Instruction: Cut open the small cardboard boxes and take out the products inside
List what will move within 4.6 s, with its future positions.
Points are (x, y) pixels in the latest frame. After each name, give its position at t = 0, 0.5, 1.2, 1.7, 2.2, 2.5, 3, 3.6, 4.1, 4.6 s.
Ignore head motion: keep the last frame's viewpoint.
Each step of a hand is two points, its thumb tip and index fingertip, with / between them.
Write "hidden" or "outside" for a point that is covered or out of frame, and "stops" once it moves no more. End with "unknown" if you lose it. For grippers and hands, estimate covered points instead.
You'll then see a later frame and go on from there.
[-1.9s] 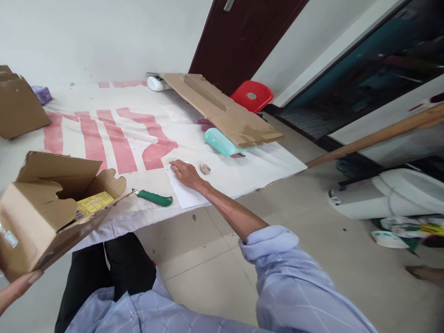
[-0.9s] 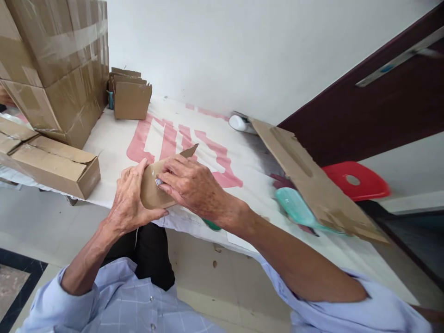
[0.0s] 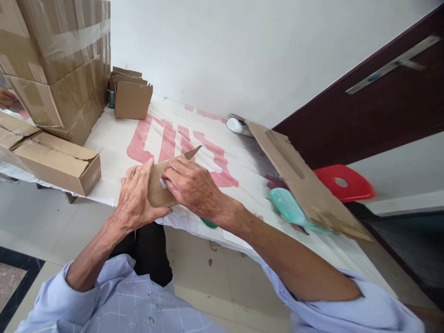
small open cardboard box: (164, 183) (165, 186) (165, 186) (167, 186) (168, 187) (168, 188) (168, 189) (172, 191) stops
small white label sticker: (164, 184) (166, 185) (166, 187) (168, 186) (170, 187) (169, 188) (169, 189) (173, 192) stops
left hand: (167, 209)/(156, 158) (167, 210)/(159, 161) (166, 210)/(159, 162) (168, 210)/(162, 162) (167, 210)/(163, 162) (166, 211)/(163, 164) (166, 211)/(163, 163) (170, 213)/(167, 164) stops
right hand: (167, 175)/(164, 184) (172, 176)/(168, 185) (170, 179)/(166, 188) (171, 181)/(165, 186) (171, 178)/(169, 187) (173, 179)/(167, 187) (173, 179)/(169, 189) (177, 182)/(171, 191) (177, 182)/(177, 196) (173, 184)/(171, 193)

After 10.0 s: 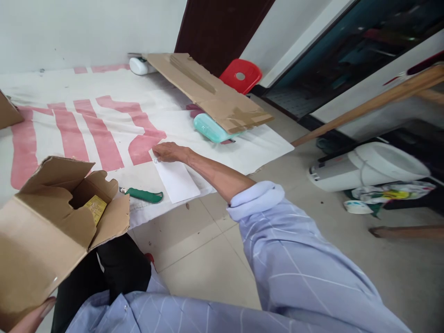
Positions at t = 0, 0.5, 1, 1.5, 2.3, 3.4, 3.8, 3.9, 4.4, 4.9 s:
small open cardboard box: hidden hidden hidden hidden outside (30, 284) (6, 327) hidden hidden hidden
yellow snack box: (95, 209) (95, 209) (95, 209) (95, 209) (116, 237) (99, 186) (136, 235) (148, 256) (80, 250) (93, 241)
small white label sticker: (155, 155) (154, 156) (151, 169) (143, 200) hidden hidden hidden hidden hidden hidden
right hand: (159, 159)/(157, 158) (158, 158)/(154, 160) (146, 226)/(150, 222) (149, 234)/(137, 228) (125, 241)/(119, 231) (128, 237)/(110, 175) (158, 255)/(150, 220) (154, 276)/(151, 241) (158, 331)/(126, 229) (116, 275)/(111, 230)

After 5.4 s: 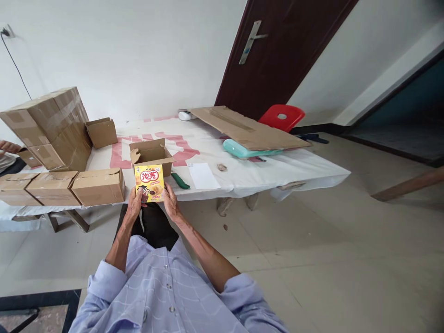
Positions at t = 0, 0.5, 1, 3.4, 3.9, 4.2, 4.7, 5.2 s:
small open cardboard box: (151, 154) hidden hidden (110, 139) (105, 142) (105, 142) (103, 145) (101, 146)
yellow snack box: (150, 183) (144, 156) (144, 161) hidden hidden hidden hidden hidden
left hand: (144, 186)/(144, 189) (129, 159)/(137, 164) (136, 169)/(135, 167) (118, 149)/(115, 149) (113, 149)/(111, 151) (113, 149)/(110, 153) (113, 157)/(111, 157) (111, 156)/(106, 159)
right hand: (162, 187)/(160, 180) (161, 161)/(158, 148) (158, 169)/(155, 156) (171, 159)/(168, 159) (184, 177)/(183, 177) (182, 181)/(180, 180) (180, 184)/(179, 181) (180, 181)/(180, 177)

